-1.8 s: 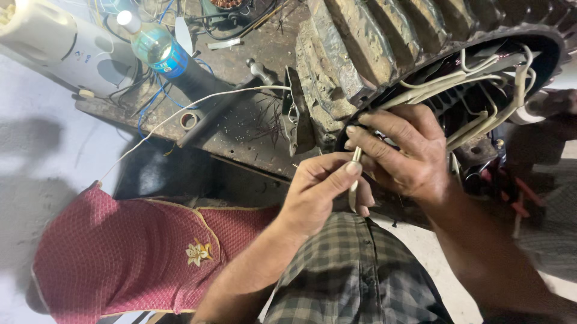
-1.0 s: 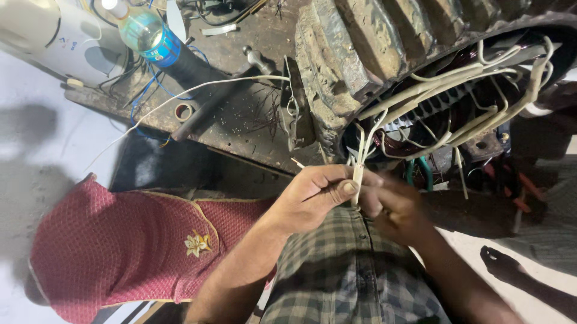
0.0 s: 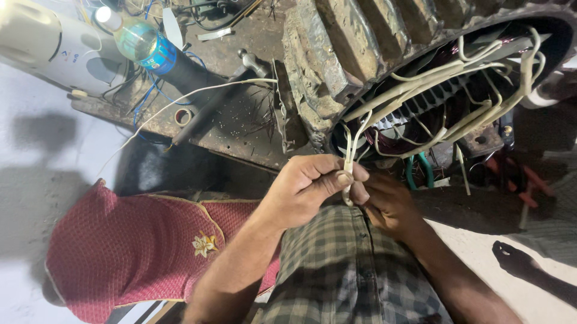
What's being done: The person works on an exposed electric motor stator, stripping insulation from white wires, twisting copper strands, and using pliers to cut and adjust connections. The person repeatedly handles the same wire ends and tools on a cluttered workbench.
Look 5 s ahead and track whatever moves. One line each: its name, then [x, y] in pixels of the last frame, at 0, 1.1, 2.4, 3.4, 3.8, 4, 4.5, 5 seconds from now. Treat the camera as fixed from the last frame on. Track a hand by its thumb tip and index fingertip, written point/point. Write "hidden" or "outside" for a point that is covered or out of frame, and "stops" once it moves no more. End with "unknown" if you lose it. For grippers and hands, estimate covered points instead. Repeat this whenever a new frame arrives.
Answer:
cream-sleeved joined wire bundle: [348, 177] [351, 176] [370, 154] [347, 150] [335, 148] [342, 152] [331, 149] [347, 150]
thin white looped wire: hidden hidden hidden hidden hidden [294, 133] [259, 129] [284, 127]
left hand: [350, 177]/[365, 174] [316, 154]/[326, 147] [264, 99]/[265, 88] [266, 108]/[264, 98] [273, 120]/[271, 110] [272, 131]/[265, 116] [243, 128]/[239, 133] [266, 117]/[265, 104]
right hand: [355, 200]/[351, 190] [365, 203]/[360, 192] [358, 191]/[362, 185] [331, 179]/[335, 175] [320, 177]/[325, 177] [324, 176]/[327, 174] [312, 168]/[317, 163] [327, 162]/[337, 153]

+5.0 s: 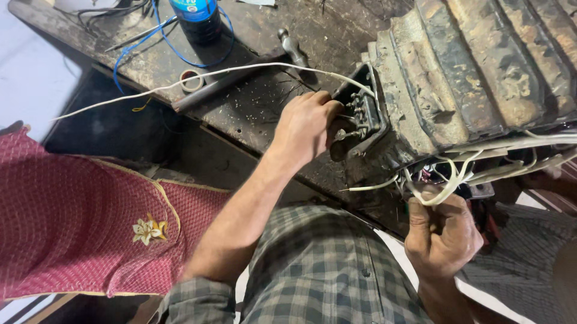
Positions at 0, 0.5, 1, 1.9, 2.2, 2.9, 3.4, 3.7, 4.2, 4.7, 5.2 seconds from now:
cream-sleeved joined wire bundle: [444, 193] [439, 180] [442, 177] [446, 182] [448, 178] [459, 183] [458, 174] [448, 165] [455, 159] [455, 155] [449, 157]
thin white looped wire: [335, 135] [306, 149] [304, 140] [308, 135] [280, 147] stops
left hand: [331, 121]/[337, 108] [321, 121]/[319, 112] [324, 114]/[316, 109] [323, 116]/[325, 99] [394, 179]/[410, 165] [421, 191]/[425, 177] [425, 186]/[432, 180] [421, 184]/[428, 177] [428, 179]/[431, 175] [429, 179]/[433, 170] [430, 181]/[436, 166]
right hand: [413, 197]/[427, 192] [409, 181]/[423, 177] [424, 184]/[463, 173] [428, 185]/[414, 172] [420, 184]/[421, 174] [440, 194]/[469, 174] [455, 186]/[470, 166] [444, 191]/[452, 171] [449, 184]/[464, 164] [469, 179]/[469, 164] [487, 180]/[475, 162]

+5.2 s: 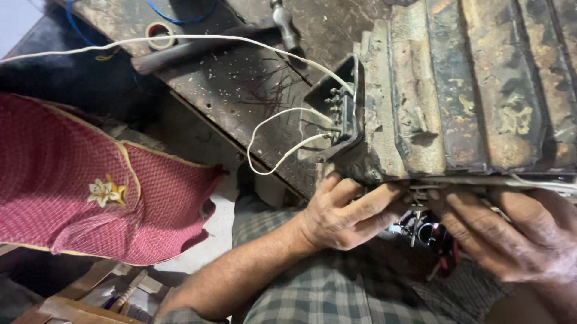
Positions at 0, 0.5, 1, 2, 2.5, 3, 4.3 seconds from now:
cream-sleeved joined wire bundle: [418, 191] [419, 172] [414, 170] [407, 177] [409, 178] [411, 178] [415, 183]
left hand: [394, 213]/[401, 199] [387, 207]/[392, 195] [388, 200]/[387, 195] [385, 199]/[391, 188] [391, 195]/[396, 187] [385, 201]/[389, 195] [398, 202]/[392, 191]
right hand: [452, 223]/[444, 201] [461, 199]/[437, 177] [449, 198]/[433, 182] [437, 200]/[447, 171] [427, 176]/[423, 169] [427, 184]/[439, 185] [440, 192]/[445, 173]

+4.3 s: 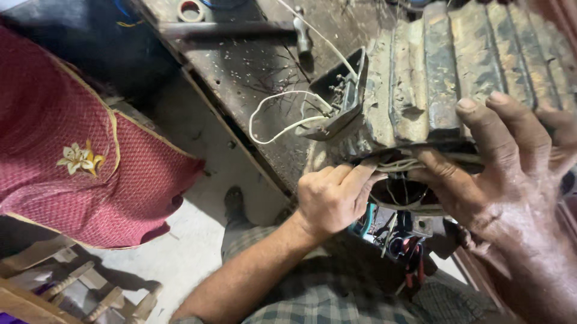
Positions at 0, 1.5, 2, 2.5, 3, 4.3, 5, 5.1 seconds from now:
cream-sleeved joined wire bundle: [397, 166] [404, 191] stops
white lead wire with copper tip: hidden [336, 202] [344, 211] [361, 216] [356, 230] [358, 255] stops
short cream insulating sleeve: hidden hidden [411, 304] [411, 304] [411, 304] [411, 304] [396, 296] [394, 295]
left hand: [380, 175]/[375, 162] [323, 209]/[318, 191] [321, 214]/[315, 209] [332, 219]/[323, 217] [339, 262]/[324, 265] [304, 231]/[300, 239] [310, 236]/[311, 245] [308, 230]/[310, 243]
right hand: [419, 173]/[426, 145] [332, 250]/[338, 243] [337, 261]/[347, 259] [382, 261]/[383, 257] [338, 237]/[329, 241] [383, 286]/[386, 283] [381, 287]/[380, 292] [382, 297]/[379, 304]

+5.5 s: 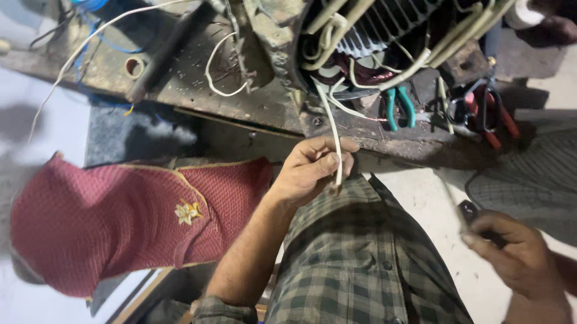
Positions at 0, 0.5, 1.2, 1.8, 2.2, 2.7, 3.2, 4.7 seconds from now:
white lead wire with copper tip: [335, 137] [333, 126] [327, 118] [324, 129] [314, 114] [319, 119] [324, 119] [315, 117]
short cream insulating sleeve: [453, 205] [390, 207] [333, 133] [324, 149] [316, 151] [342, 146] [358, 191] [319, 138]
left hand: [332, 156]/[350, 149] [331, 116]/[337, 120] [337, 136]/[349, 138] [333, 128]/[341, 135] [329, 131]/[338, 142] [332, 134]/[341, 137] [334, 130]/[338, 125] [305, 112]/[320, 117]
right hand: [466, 240]/[468, 236] [398, 239]/[394, 236] [345, 171]/[341, 177] [340, 178]/[341, 186] [331, 167]/[335, 175] [352, 197]/[346, 190] [366, 236]/[369, 218] [339, 173]/[341, 155]

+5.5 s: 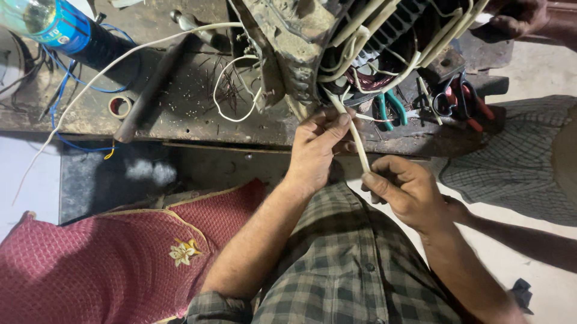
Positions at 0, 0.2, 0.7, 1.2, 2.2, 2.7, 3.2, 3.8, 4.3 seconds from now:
white lead wire with copper tip: [352, 128] [351, 128] [344, 124] [351, 131] [360, 136] [352, 122] [335, 127] [331, 126] [330, 126]
short cream insulating sleeve: [359, 147] [357, 146] [352, 147] [352, 135] [356, 136] [345, 109] [333, 124] stops
short thin white lead wire: [366, 118] [366, 118] [366, 118] [366, 118] [366, 118] [366, 118] [357, 131] [358, 133] [352, 131]
left hand: [343, 119]/[353, 115] [343, 114]/[350, 114] [342, 116]/[351, 113] [342, 110]/[344, 108] [329, 111]/[334, 112] [373, 166]/[390, 152] [378, 151]/[377, 142] [374, 150]/[374, 145] [359, 161]/[375, 143]
right hand: [368, 178]/[366, 178] [366, 179]/[364, 180] [361, 182]/[362, 190] [373, 188]/[375, 191] [396, 186]/[400, 182] [402, 184]/[409, 175] [387, 152]/[395, 135] [396, 151]/[403, 151] [390, 160]/[389, 146]

